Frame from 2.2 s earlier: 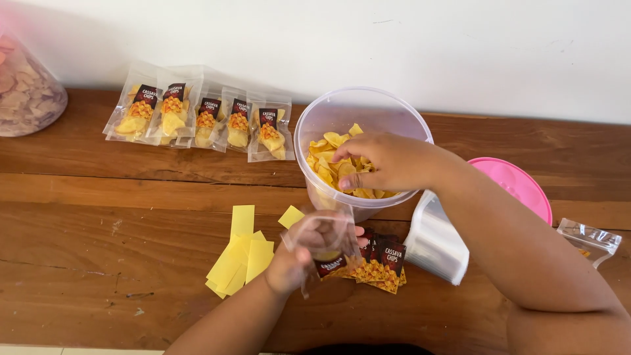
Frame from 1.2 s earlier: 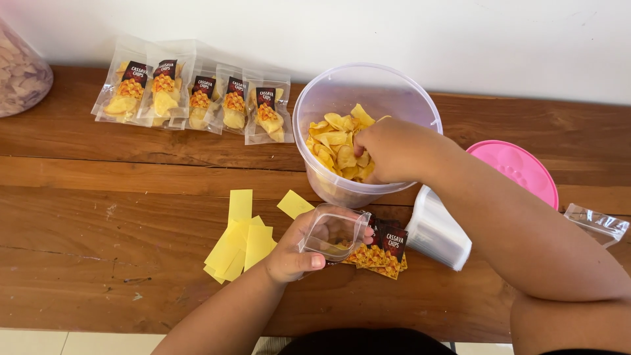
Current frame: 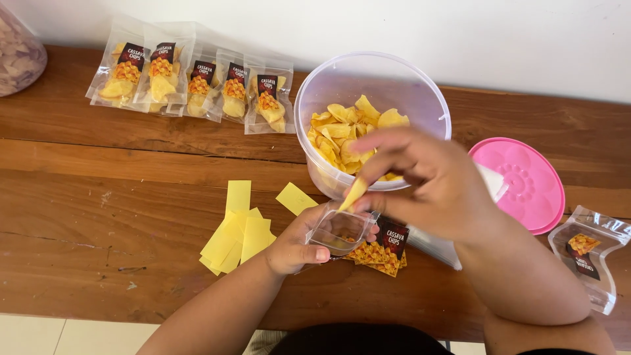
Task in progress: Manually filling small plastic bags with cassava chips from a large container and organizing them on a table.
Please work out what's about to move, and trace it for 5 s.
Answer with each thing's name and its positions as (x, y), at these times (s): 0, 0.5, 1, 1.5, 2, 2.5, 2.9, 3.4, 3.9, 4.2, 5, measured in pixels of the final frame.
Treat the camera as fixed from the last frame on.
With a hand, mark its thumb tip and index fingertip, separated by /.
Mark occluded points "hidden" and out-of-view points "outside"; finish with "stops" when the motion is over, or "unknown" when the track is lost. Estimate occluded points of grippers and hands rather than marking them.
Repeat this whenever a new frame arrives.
clear zip pouch with cassava chips label: (339, 233) (336, 235) (335, 232) (342, 240) (341, 239) (337, 241) (338, 242) (339, 244) (324, 229) (325, 243) (332, 247)
narrow yellow cassava chip: (353, 194) (346, 212) (335, 237) hidden hidden hidden hidden hidden hidden hidden hidden
small yellow cassava chip: hidden hidden hidden (374, 141) (386, 146) (403, 144) (396, 167) (364, 227) hidden hidden hidden
left hand: (328, 255)/(364, 220) (329, 255)/(360, 219) (331, 266)/(361, 217) (328, 271)/(372, 226) (326, 266)/(371, 221) (323, 260)/(371, 221) (322, 259)/(370, 219) (335, 263)/(366, 236) (320, 264)/(351, 212) (304, 263)/(358, 218) (308, 268)/(367, 229)
right hand: (358, 204)/(356, 153) (346, 220)/(349, 212) (367, 163)/(373, 134) (376, 160)/(375, 145) (384, 151)/(380, 143) (396, 143)/(395, 142) (388, 162)/(394, 158) (361, 227)/(348, 222) (377, 162)/(378, 138) (372, 178)/(371, 158) (361, 183)/(347, 167)

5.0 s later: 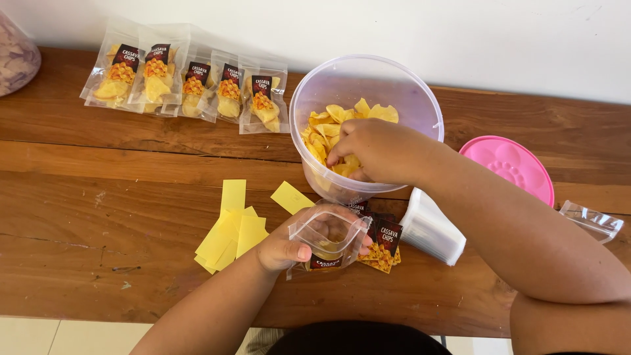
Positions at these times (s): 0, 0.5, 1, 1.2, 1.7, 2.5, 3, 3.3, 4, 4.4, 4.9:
pinch of yellow cassava chips: hidden (391, 130) (346, 211) (352, 221) (354, 225) (327, 251) (328, 249) (327, 250) (327, 248) stops
left hand: (304, 263)/(362, 225) (310, 259)/(362, 224) (322, 257)/(365, 220) (327, 262)/(364, 229) (328, 265)/(367, 228) (333, 274)/(358, 235) (313, 285)/(368, 236) (310, 286)/(369, 241) (311, 280)/(369, 239) (312, 278)/(369, 236) (311, 268)/(369, 232)
right hand: (356, 180)/(341, 165) (387, 149)/(386, 131) (355, 217)/(346, 204) (357, 224)/(344, 218) (356, 231)/(352, 219) (353, 200)/(340, 194) (357, 186)/(371, 162) (371, 164)/(367, 151) (391, 160)/(382, 150) (384, 150)/(368, 128) (380, 155)/(374, 144)

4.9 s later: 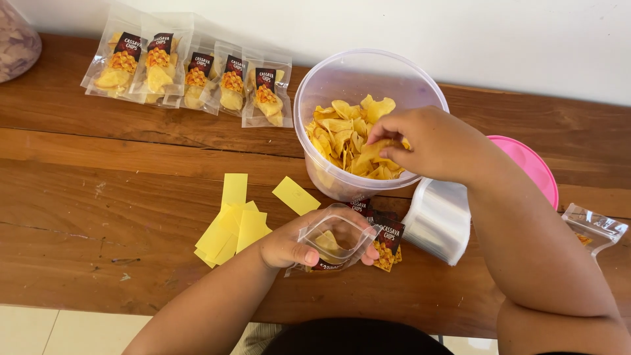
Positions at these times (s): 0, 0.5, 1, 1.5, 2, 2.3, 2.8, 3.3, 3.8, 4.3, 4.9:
curved yellow cassava chip: (375, 150) (330, 222) hidden hidden hidden hidden hidden hidden hidden hidden hidden
round golden cassava chip: hidden hidden hidden hidden hidden hidden (380, 137) (390, 147) (365, 186) (339, 215) hidden
left hand: (312, 267)/(371, 231) (318, 261)/(364, 237) (331, 272)/(357, 246) (312, 271)/(364, 238) (309, 270)/(367, 235) (311, 268)/(369, 234) (311, 264)/(367, 230) (309, 243)/(359, 222) (320, 253)/(367, 225) (320, 258)/(364, 230) (316, 253)/(361, 226)
right hand: (385, 154)/(379, 142) (345, 227)/(341, 220) (338, 233)/(353, 246) (343, 184)/(345, 186) (379, 177)/(371, 150) (380, 166)/(372, 142) (376, 151)/(372, 129) (388, 158)/(380, 145) (363, 207)/(347, 187) (342, 222)/(327, 215) (337, 202)/(333, 202)

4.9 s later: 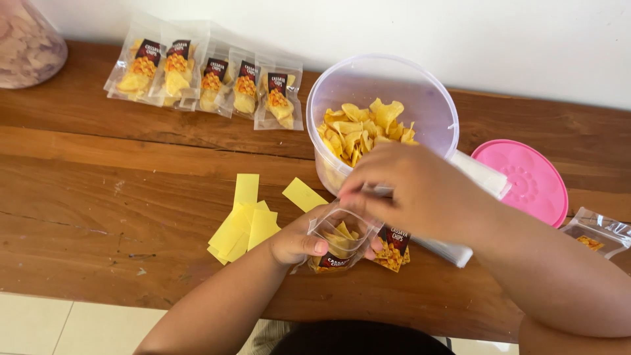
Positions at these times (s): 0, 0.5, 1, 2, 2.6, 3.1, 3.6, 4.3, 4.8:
clear zip pouch with cassava chips label: (340, 243) (336, 237) (336, 238) (336, 239) (336, 239) (336, 241) (346, 248) (343, 276) (341, 237)
pale yellow cassava chip: hidden hidden hidden (386, 141) (383, 134) (341, 222) hidden hidden hidden
left hand: (327, 249)/(370, 225) (316, 249)/(370, 220) (315, 247)/(370, 219) (316, 245)/(369, 216) (319, 245)/(369, 217) (333, 244)/(367, 224) (342, 270)/(357, 249) (343, 296)/(378, 248) (326, 263)/(374, 232)
right hand: (347, 200)/(343, 200) (373, 186)/(381, 169) (389, 186)/(399, 162) (385, 146)/(379, 136) (393, 135)/(396, 125) (349, 219)/(345, 213) (352, 238)/(348, 239) (331, 276)/(340, 277) (387, 153)/(393, 151)

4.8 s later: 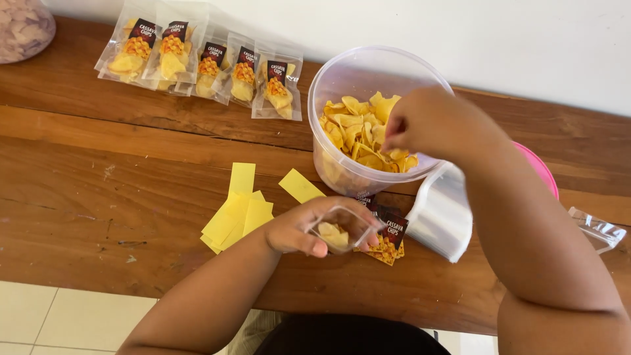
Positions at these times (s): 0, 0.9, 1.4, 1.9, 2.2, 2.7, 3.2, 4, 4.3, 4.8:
clear zip pouch with cassava chips label: (340, 231) (320, 223) (329, 239) (329, 246) (323, 231) (326, 229) (334, 230) (365, 264) (355, 262) (385, 242)
small golden cassava chip: hidden (384, 140) (338, 217) hidden hidden hidden hidden hidden hidden hidden
left hand: (325, 257)/(373, 226) (277, 214)/(357, 189) (316, 243)/(366, 227) (325, 240)/(366, 229) (300, 243)/(361, 219) (295, 234)/(360, 205) (318, 231)/(368, 208) (404, 246)/(313, 176) (325, 353)/(305, 329) (421, 259)/(387, 209)
right hand: (386, 147)/(392, 146) (390, 145)/(388, 134) (345, 222)/(345, 212) (365, 234)/(372, 248) (366, 183)/(348, 186) (393, 177)/(407, 165) (393, 148)/(386, 152) (383, 274)/(380, 270) (374, 278)/(376, 275) (402, 257)/(403, 253)

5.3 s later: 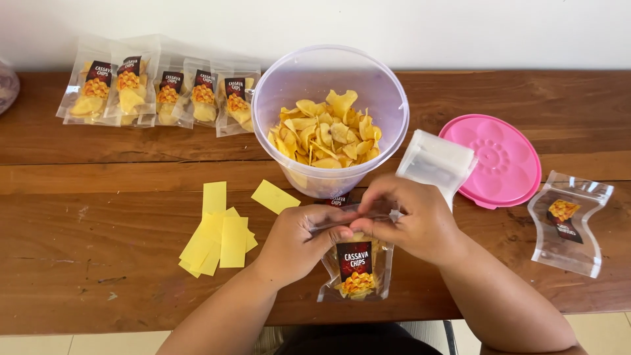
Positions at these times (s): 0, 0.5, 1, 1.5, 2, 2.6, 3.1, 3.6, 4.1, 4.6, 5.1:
clear zip pouch with cassava chips label: (356, 258) (348, 249) (346, 254) (346, 250) (347, 249) (356, 249) (357, 250) (363, 238) (360, 242) (356, 244) (370, 259)
left hand: (354, 228)/(356, 215) (347, 221)/(349, 221) (341, 220)/(343, 221) (340, 218)/(341, 218) (342, 219)/(341, 219) (348, 217)/(350, 215) (346, 221)/(346, 216) (335, 216)/(331, 211) (330, 207)/(331, 208) (341, 208)/(340, 208) (345, 221)/(344, 223)
right hand: (354, 221)/(363, 202) (359, 220)/(357, 223) (361, 220)/(355, 219) (370, 214)/(371, 221) (361, 213)/(366, 222) (361, 210)/(367, 217) (361, 209)/(368, 215) (372, 201)/(378, 207) (367, 203)/(374, 209) (363, 206)/(368, 210) (357, 217)/(361, 217)

